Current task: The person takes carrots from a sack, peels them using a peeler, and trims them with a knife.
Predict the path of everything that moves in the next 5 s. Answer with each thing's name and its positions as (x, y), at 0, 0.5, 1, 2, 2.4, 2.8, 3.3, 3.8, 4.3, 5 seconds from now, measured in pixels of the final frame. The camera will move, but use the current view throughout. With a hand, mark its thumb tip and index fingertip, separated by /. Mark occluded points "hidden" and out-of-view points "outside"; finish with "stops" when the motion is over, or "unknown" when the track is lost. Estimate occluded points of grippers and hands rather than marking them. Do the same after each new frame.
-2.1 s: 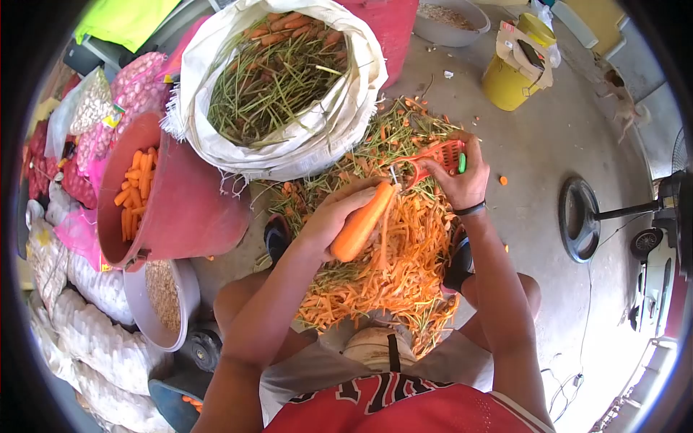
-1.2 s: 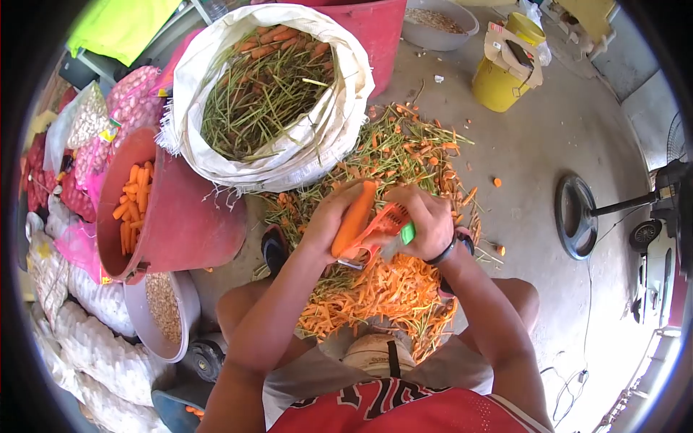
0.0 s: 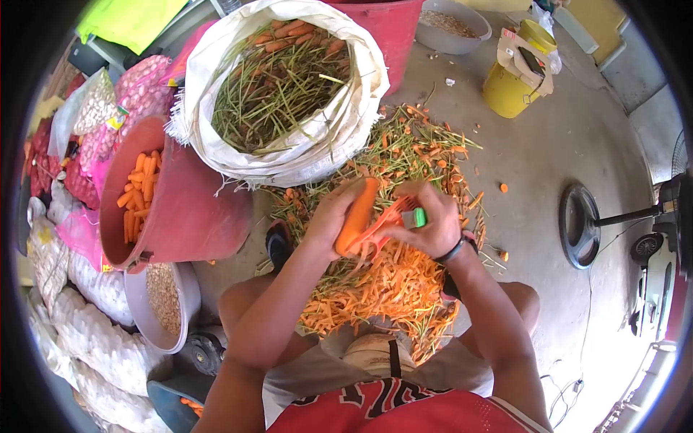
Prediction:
orange-red plastic peeler: (384, 222) (390, 210) (426, 170) (401, 209) (426, 184) (384, 217) (385, 223) (400, 255) (398, 249) (410, 275)
green-handled knife: (419, 218) (424, 197) (463, 165) (432, 192) (448, 171) (406, 197) (402, 202) (396, 227) (395, 220) (404, 247)
long tapered carrot: (357, 216) (357, 220) (361, 229) (368, 227) (366, 214) (371, 199) (374, 200) (116, 159) hidden hidden
left hand: (358, 181)/(372, 182) (359, 185)/(371, 186) (368, 192)/(379, 192) (372, 190)/(384, 197) (362, 193)/(358, 162) (376, 199)/(376, 187) (388, 210)/(380, 197) (146, 141)/(166, 114) (316, 123)/(316, 112) (325, 83)/(310, 60)
right hand: (387, 219)/(409, 184) (386, 214)/(408, 178) (422, 170)/(449, 149) (402, 207)/(419, 177) (443, 173)/(445, 159) (401, 200)/(401, 188) (400, 205)/(402, 195) (399, 234)/(405, 228) (399, 229)/(403, 220) (411, 254)/(414, 248)

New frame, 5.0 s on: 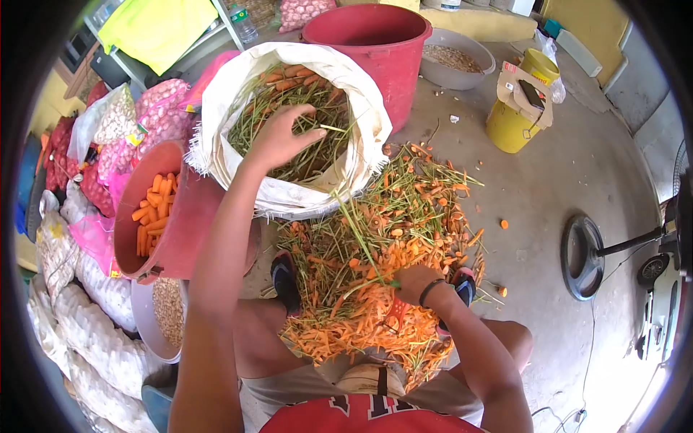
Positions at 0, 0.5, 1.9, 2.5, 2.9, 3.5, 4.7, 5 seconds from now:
orange-red plastic peeler: (397, 310) (384, 308) (387, 272) (401, 274) (395, 270) (383, 268) (382, 253) (418, 220)
green-handled knife: (393, 284) (376, 282) (396, 253) (414, 253) (411, 246) (397, 245) (412, 245) (451, 214)
tapered carrot: hidden hidden (328, 189) (383, 250) (330, 236) (350, 248) (349, 255) (350, 267)
left hand: (321, 132)/(310, 109) (322, 160)/(321, 145) (342, 186)/(340, 167) (394, 266)/(387, 239) (336, 233)/(342, 218) (353, 237)/(358, 223) (352, 233)/(361, 224) (360, 242)/(370, 232)
right hand: (399, 290)/(404, 285) (383, 286)/(393, 286) (396, 258)/(399, 247) (410, 256)/(416, 250) (405, 249)/(409, 242) (385, 258)/(396, 243) (380, 257)/(397, 230) (415, 224)/(436, 205)

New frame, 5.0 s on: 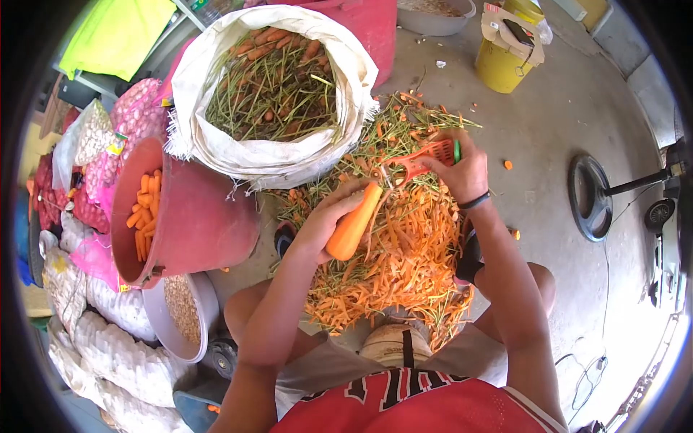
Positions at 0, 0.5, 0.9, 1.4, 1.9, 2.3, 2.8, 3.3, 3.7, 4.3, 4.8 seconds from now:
orange-red plastic peeler: (421, 160) (422, 160) (422, 160) (402, 180) (369, 220) (369, 216) (385, 195) (401, 176) (406, 172) (407, 176) (372, 227)
green-handled knife: (456, 149) (458, 149) (456, 148) (436, 166) (400, 196) (400, 192) (409, 178) (430, 162) (435, 158) (438, 158) (382, 187)
tapered carrot: (354, 222) (356, 218) (356, 218) (353, 213) (351, 210) (349, 210) (353, 217) (354, 220) (359, 217) (348, 201) (347, 194)
left hand: (360, 192)/(370, 181) (357, 192)/(370, 183) (359, 191)/(371, 181) (353, 182)/(363, 175) (352, 180)/(366, 177) (349, 178)/(365, 177) (355, 185)/(366, 179) (356, 186)/(370, 183) (363, 186)/(376, 180) (345, 169)/(364, 171) (322, 162)/(339, 164)
right hand: (418, 165)/(438, 141) (419, 162)/(439, 137) (415, 165)/(436, 137) (398, 183)/(417, 151) (375, 218)/(382, 177) (373, 215)/(380, 180) (381, 197)/(394, 159) (395, 181)/(414, 147) (401, 177)/(420, 144) (406, 169)/(426, 156) (366, 212)/(379, 178)

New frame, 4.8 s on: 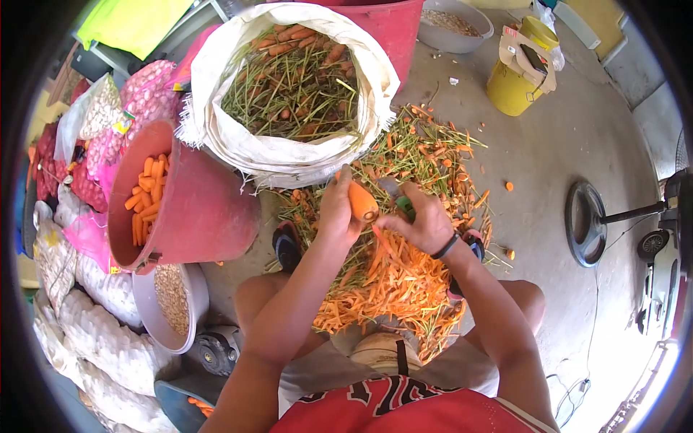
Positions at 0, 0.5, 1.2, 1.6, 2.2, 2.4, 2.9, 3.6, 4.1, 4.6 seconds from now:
orange-red plastic peeler: (381, 236) (384, 232) (379, 223) (220, 140) (381, 187) (413, 169) (454, 147) (451, 166) (470, 175) (462, 205)
green-handled knife: (398, 198) (405, 194) (393, 205) (401, 181) (419, 155) (457, 143) (504, 136) (479, 154) (495, 163) (489, 183)
tapered carrot: (361, 201) (378, 191) (378, 184) (139, 147) hidden hidden hidden hidden hidden hidden
left hand: (340, 167)/(355, 171) (354, 171)/(368, 170) (351, 172)/(364, 172) (149, 179)/(171, 143) (340, 171)/(350, 156) (369, 179)/(379, 170) (390, 148)/(393, 144) (362, 67)/(354, 49) (357, 75)/(350, 53) (328, 65)/(318, 53)
right hand: (380, 221)/(395, 189) (380, 220)/(399, 174) (380, 216)/(400, 206) (388, 189)/(397, 177) (393, 163)/(392, 151) (430, 141)/(428, 137) (483, 128)/(480, 121) (464, 147)/(465, 135) (484, 157)/(485, 143) (475, 179)/(476, 168)

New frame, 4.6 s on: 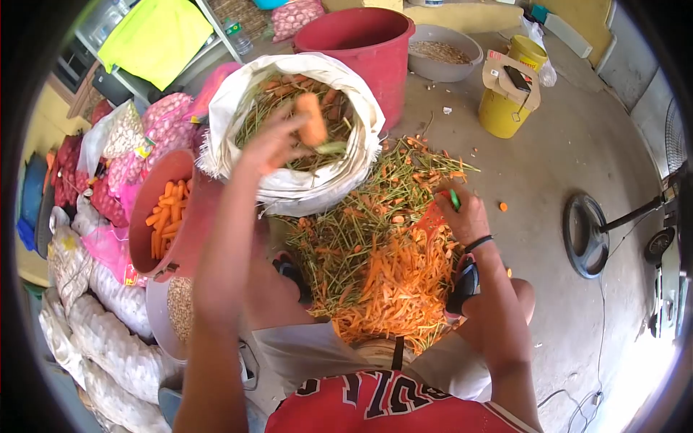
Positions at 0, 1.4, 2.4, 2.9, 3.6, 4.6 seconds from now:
orange-red plastic peeler: (431, 220) (374, 315) (382, 273) (371, 257) (357, 268) (342, 286)
green-handled knife: (454, 198) hidden (408, 256) (403, 239) (385, 249) (365, 269)
short thick carrot: (311, 119) (326, 286) (365, 280) (342, 293) (332, 295) (331, 288)
left hand: (310, 114)/(306, 101) (314, 293)/(314, 282) (362, 260)/(371, 257) (335, 274)/(346, 277) (329, 274)/(341, 275) (328, 269)/(340, 273)
right hand: (440, 196)/(442, 186) (374, 295)/(382, 298) (382, 273)/(396, 243) (376, 253)/(390, 229) (358, 266)/(372, 238) (342, 284)/(353, 255)

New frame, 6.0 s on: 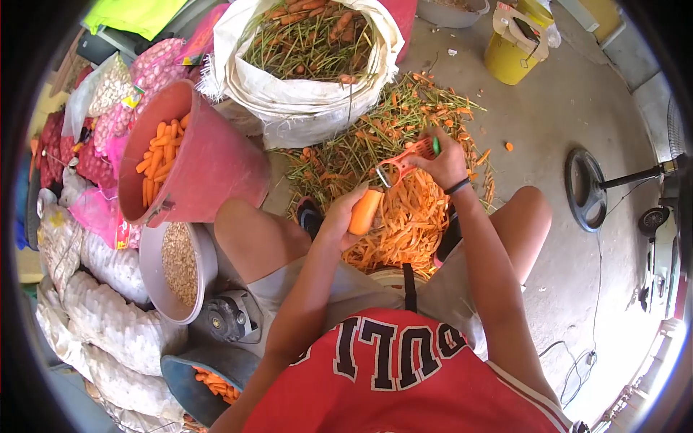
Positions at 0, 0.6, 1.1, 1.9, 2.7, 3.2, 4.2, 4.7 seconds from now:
orange-red plastic peeler: (406, 161) (381, 202) (400, 169) (398, 194) hidden hidden hidden hidden
green-handled knife: (435, 145) (402, 181) (429, 151) (421, 179) (402, 188) (395, 193) (403, 185) (397, 198)
short thick carrot: (365, 211) (364, 205) (365, 212) (361, 200) (358, 190) (371, 201) (377, 192) (372, 193)
left hand: (361, 184)/(376, 192) (361, 179)/(379, 186) (361, 185)/(375, 195) (352, 188)/(371, 188) (367, 206)/(360, 175) (381, 216)/(382, 187) (355, 192)/(371, 184) (362, 195)/(360, 180)
right hand: (406, 161)/(423, 134) (383, 198)/(394, 161) (400, 171)/(414, 140) (399, 189)/(416, 176) (385, 208)/(399, 189) (379, 214)/(396, 196) (386, 211)/(390, 185) (392, 210)/(395, 218)

